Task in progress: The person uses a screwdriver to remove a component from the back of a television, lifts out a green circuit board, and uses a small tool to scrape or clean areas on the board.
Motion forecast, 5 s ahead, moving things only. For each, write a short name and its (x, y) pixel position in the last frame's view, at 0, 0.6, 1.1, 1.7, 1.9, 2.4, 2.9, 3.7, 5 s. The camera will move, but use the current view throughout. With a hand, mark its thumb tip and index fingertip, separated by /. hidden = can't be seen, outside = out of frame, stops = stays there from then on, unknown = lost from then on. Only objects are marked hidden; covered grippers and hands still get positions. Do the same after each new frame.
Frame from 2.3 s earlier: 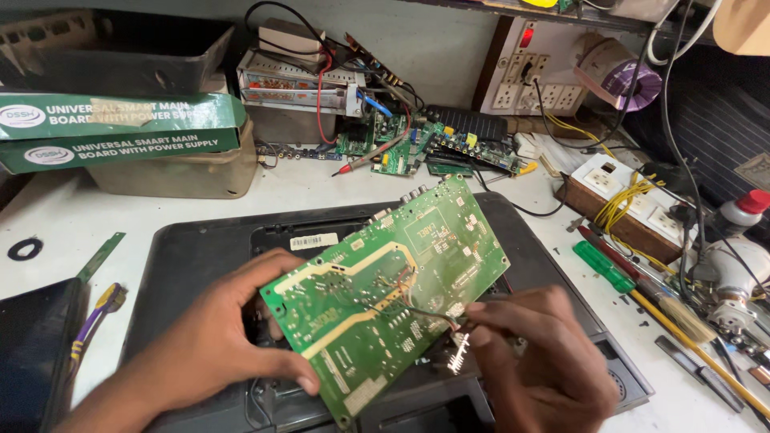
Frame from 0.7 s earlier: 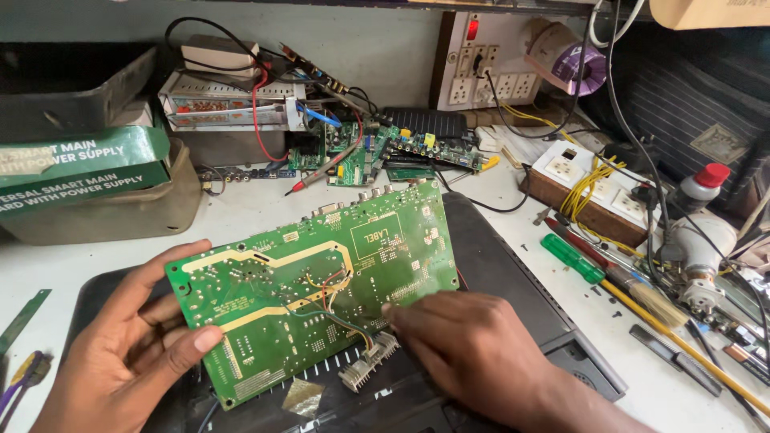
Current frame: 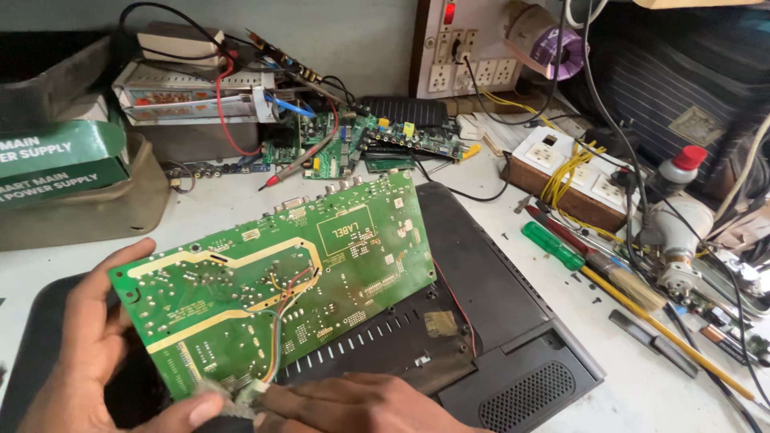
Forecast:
small metal scraper blade: (366, 316) (370, 315) (357, 320) (359, 294) (359, 283) (358, 282) (358, 282) (352, 288) (357, 279)
left hand: (208, 382)/(144, 248) (229, 384)/(135, 241) (232, 381)/(144, 242) (230, 372)/(199, 257) (232, 369)/(201, 261) (229, 364)/(200, 261) stops
right hand: outside/(277, 419) (391, 304)/(388, 296) (381, 322)/(377, 309) (378, 286)/(365, 281) (380, 281)/(367, 272) (375, 285)/(366, 280) (378, 275)/(370, 268) (373, 285)/(365, 274) (373, 280)/(367, 272)

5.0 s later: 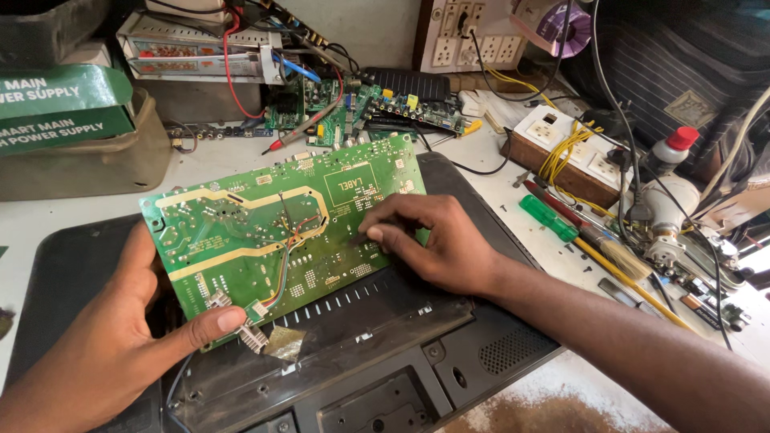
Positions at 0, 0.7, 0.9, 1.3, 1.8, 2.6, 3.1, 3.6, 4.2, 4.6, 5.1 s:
small metal scraper blade: (357, 239) (352, 263) (352, 271) (357, 266) (350, 278) (348, 270) (348, 271) (357, 266) (356, 264) (350, 277) (353, 278)
right hand: (373, 241)/(367, 234) (371, 259)/(363, 252) (388, 292)/(367, 272) (391, 303)/(388, 293) (383, 307)/(378, 295) (381, 312)/(376, 294) (364, 289)/(368, 279) (378, 289)/(375, 274) (379, 289)/(378, 278) (380, 307)/(370, 288) (379, 303)/(374, 287)

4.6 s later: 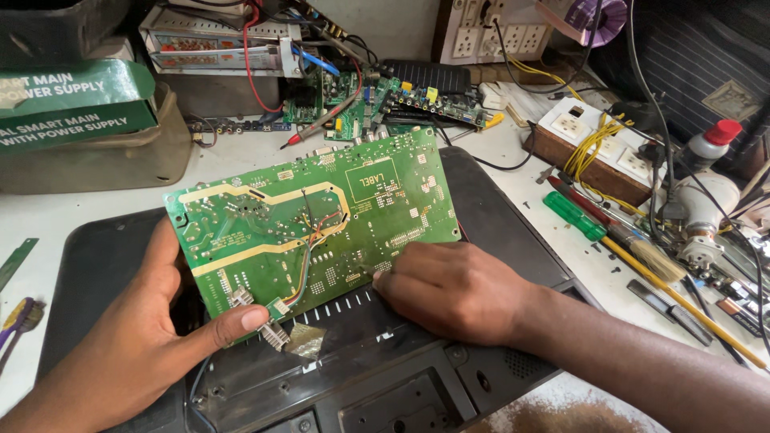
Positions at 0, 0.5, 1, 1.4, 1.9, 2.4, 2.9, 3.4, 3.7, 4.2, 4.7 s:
small metal scraper blade: (369, 272) (372, 273) (377, 266) (376, 271) (417, 222) (401, 240) (369, 274) (379, 255) (377, 256) (383, 226) (363, 244)
left hand: (259, 315)/(226, 210) (259, 314)/(221, 209) (260, 316)/(226, 212) (261, 314)/(227, 210) (250, 323)/(214, 214) (250, 318)/(206, 205) (244, 314)/(210, 208) (237, 317)/(206, 212) (238, 316)/(204, 212) (240, 318)/(211, 217) (233, 313)/(201, 213)
right hand: (399, 303)/(389, 284) (398, 299)/(393, 283) (400, 291)/(402, 279) (399, 305)/(396, 291) (429, 238)/(431, 225) (420, 253)/(412, 236) (407, 320)/(395, 294) (413, 301)/(401, 276) (411, 307)/(404, 285) (403, 219)/(394, 209) (377, 238)/(369, 231)

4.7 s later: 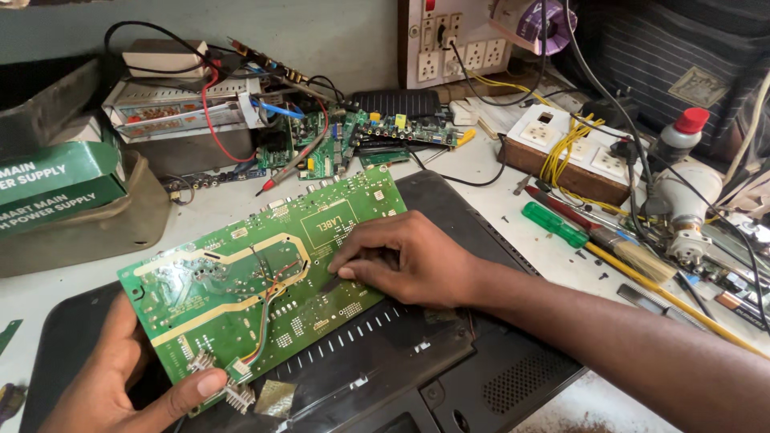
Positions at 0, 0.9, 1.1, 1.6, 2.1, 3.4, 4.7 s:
small metal scraper blade: (331, 284) (328, 283) (327, 286) (324, 287) (329, 287) (332, 294) (320, 303)
left hand: (214, 368)/(176, 270) (218, 368)/(183, 270) (214, 365)/(182, 270) (221, 367)/(187, 271) (220, 367)/(187, 271) (220, 374)/(195, 271) (225, 371)/(195, 270)
right hand: (344, 276)/(336, 270) (344, 279)/(335, 273) (343, 281)/(335, 274) (343, 280)/(334, 268) (349, 286)/(340, 278) (359, 300)/(341, 290) (337, 324)/(339, 314)

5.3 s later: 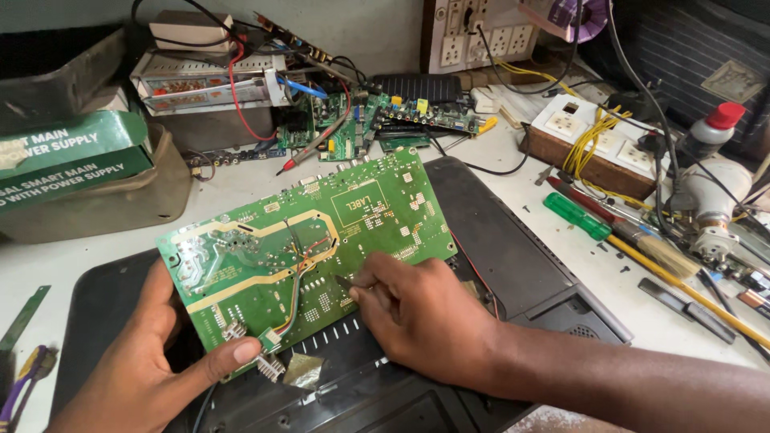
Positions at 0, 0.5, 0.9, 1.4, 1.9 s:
small metal scraper blade: (345, 283) (336, 291) (338, 284) (335, 289) (337, 262)
right hand: (359, 299)/(366, 296) (351, 313)/(359, 307) (354, 304)/(361, 295) (351, 308)/(361, 303) (355, 270)/(345, 262)

